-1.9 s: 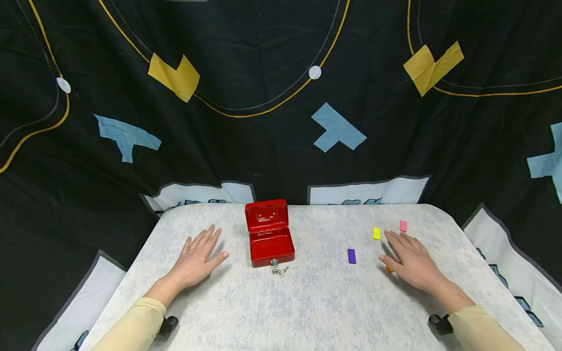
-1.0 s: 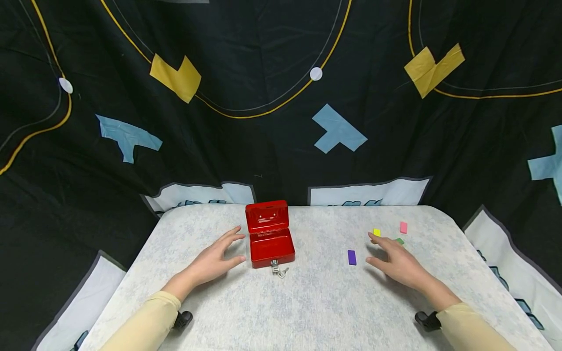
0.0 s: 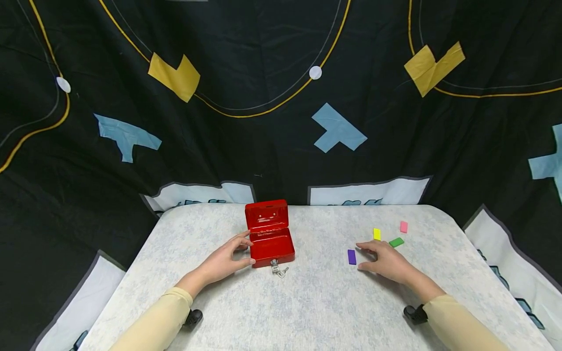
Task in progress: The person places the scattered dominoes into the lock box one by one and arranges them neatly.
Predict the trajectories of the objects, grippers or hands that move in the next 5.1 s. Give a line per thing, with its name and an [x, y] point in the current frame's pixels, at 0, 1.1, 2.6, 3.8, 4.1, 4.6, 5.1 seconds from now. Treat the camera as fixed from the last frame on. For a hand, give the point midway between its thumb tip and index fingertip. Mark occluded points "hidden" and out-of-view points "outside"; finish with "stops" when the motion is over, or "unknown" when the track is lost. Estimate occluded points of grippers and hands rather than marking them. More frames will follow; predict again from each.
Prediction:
purple domino: [352, 256] [352, 256] [352, 257] [306, 236] [293, 236] [275, 238] [262, 242]
right hand: [349, 254] [346, 254] [345, 255] [301, 237] [289, 237] [272, 238] [259, 242]

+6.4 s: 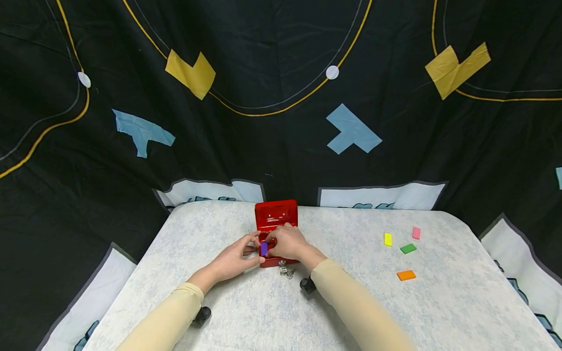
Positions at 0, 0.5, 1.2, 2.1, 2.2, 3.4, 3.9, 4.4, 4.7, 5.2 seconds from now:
right hand: [260, 247] [261, 248] [260, 249] [277, 238] [281, 237] [358, 235] [386, 241] [400, 247] stops

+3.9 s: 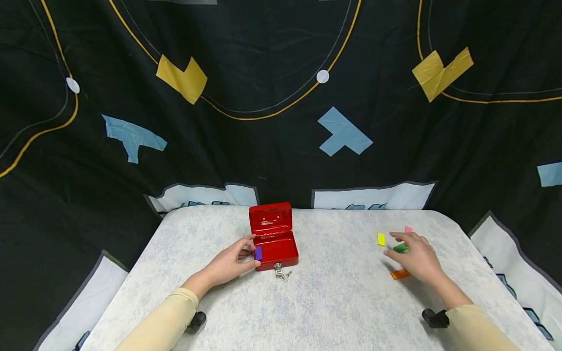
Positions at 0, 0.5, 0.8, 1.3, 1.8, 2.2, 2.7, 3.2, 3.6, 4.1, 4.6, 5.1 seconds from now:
green domino: [400, 248] [400, 248] [400, 248] [400, 248] [400, 248] [401, 247] [400, 247] [401, 248] [401, 248] [401, 249] [400, 247] [380, 244]
right hand: [379, 241] [393, 247] [396, 248] [396, 250] [396, 250] [396, 250] [397, 250] [397, 251] [397, 251] [397, 250] [396, 248] [376, 244]

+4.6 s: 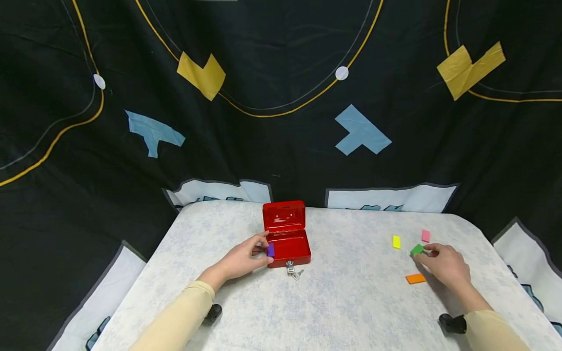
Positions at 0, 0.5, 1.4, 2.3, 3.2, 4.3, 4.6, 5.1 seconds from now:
green domino: [417, 251] [397, 247] [328, 241] [281, 242] [278, 249] stops
right hand: [412, 252] [391, 247] [323, 242] [278, 243] [275, 248] [274, 249] [274, 249] [277, 243]

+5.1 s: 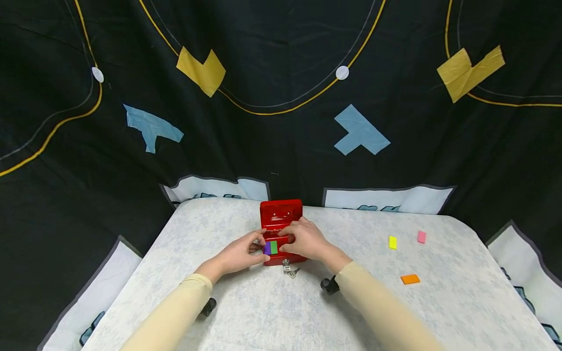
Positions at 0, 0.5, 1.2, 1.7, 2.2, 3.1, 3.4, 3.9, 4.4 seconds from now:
right hand: [274, 241] [291, 241] [321, 240] [351, 236] [374, 235] [386, 242] stops

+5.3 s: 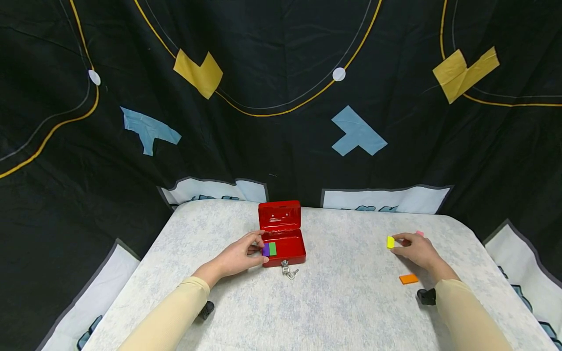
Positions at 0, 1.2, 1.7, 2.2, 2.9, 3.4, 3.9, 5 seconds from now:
yellow domino: [391, 242] [362, 234] [334, 234] [307, 236] [289, 237] [283, 240] [280, 245] [279, 247]
right hand: [385, 243] [356, 234] [330, 234] [303, 236] [284, 237] [279, 241] [276, 244] [276, 247]

